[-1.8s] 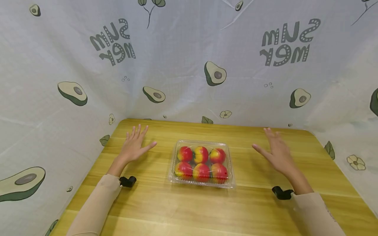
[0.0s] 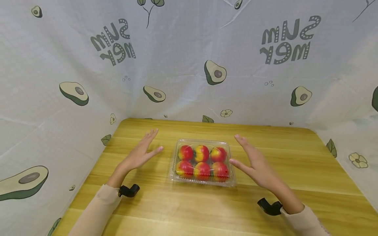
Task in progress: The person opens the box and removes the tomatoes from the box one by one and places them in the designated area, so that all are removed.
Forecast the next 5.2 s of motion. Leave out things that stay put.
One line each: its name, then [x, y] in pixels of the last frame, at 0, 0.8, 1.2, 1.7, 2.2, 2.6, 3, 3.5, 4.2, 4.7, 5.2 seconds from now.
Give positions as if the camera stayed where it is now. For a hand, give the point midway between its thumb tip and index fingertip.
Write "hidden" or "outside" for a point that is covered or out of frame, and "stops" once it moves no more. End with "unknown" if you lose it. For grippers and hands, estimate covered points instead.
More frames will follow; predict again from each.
left hand: [166, 139] [169, 147] [169, 152] [168, 159] [168, 166] [172, 170] [175, 172] [176, 174] [177, 176] stops

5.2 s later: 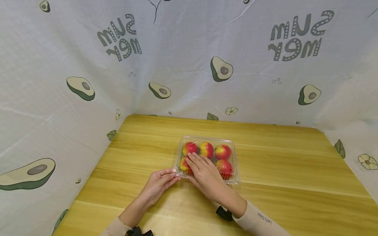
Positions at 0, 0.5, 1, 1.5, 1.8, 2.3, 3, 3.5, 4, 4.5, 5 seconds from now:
right hand: [192, 170] [192, 170] [192, 170] [192, 170] [193, 169] [193, 169] [197, 162] [201, 158] [208, 153] [213, 148] [220, 146]

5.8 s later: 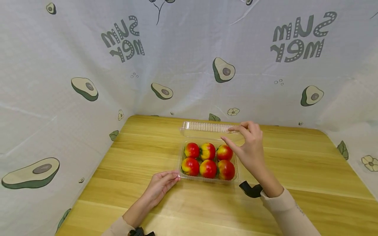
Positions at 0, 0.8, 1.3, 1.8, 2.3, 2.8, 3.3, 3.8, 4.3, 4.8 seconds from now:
right hand: [233, 136] [247, 125] [251, 120] [250, 112] [251, 110] [249, 105] [248, 102] [246, 100] [245, 103] [245, 107]

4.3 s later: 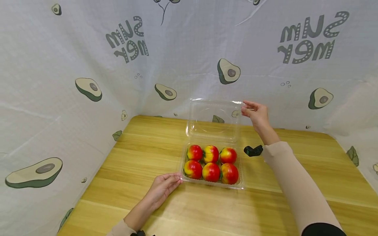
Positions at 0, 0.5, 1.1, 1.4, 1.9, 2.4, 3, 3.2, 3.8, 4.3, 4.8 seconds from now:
left hand: [187, 179] [187, 178] [187, 178] [187, 178] [187, 178] [186, 178] [187, 178] [187, 178] [186, 177] [181, 164] [181, 152]
right hand: [251, 105] [250, 109] [249, 113] [248, 116] [247, 120] [246, 123] [245, 128] [245, 128] [247, 126] [252, 122] [253, 123]

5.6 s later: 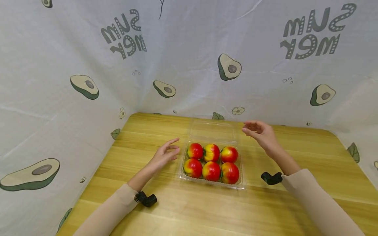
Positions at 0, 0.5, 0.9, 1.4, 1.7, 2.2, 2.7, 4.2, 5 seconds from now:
left hand: [186, 145] [189, 144] [191, 146] [192, 147] stops
right hand: [251, 127] [252, 140] [250, 151] [244, 162] [242, 167] [238, 169] [237, 173] stops

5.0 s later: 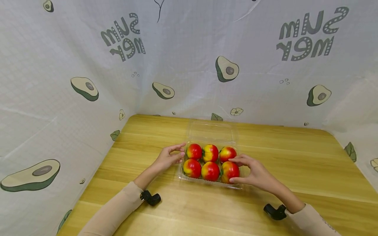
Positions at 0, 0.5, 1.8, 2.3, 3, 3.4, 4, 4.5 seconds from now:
red and yellow tomato: [230, 172] [231, 171] [239, 161] [244, 157] [248, 153] [249, 150] [252, 146] [252, 142]
right hand: [236, 173] [237, 171] [250, 160] [256, 156] [260, 152] [261, 149] [266, 143] [266, 141]

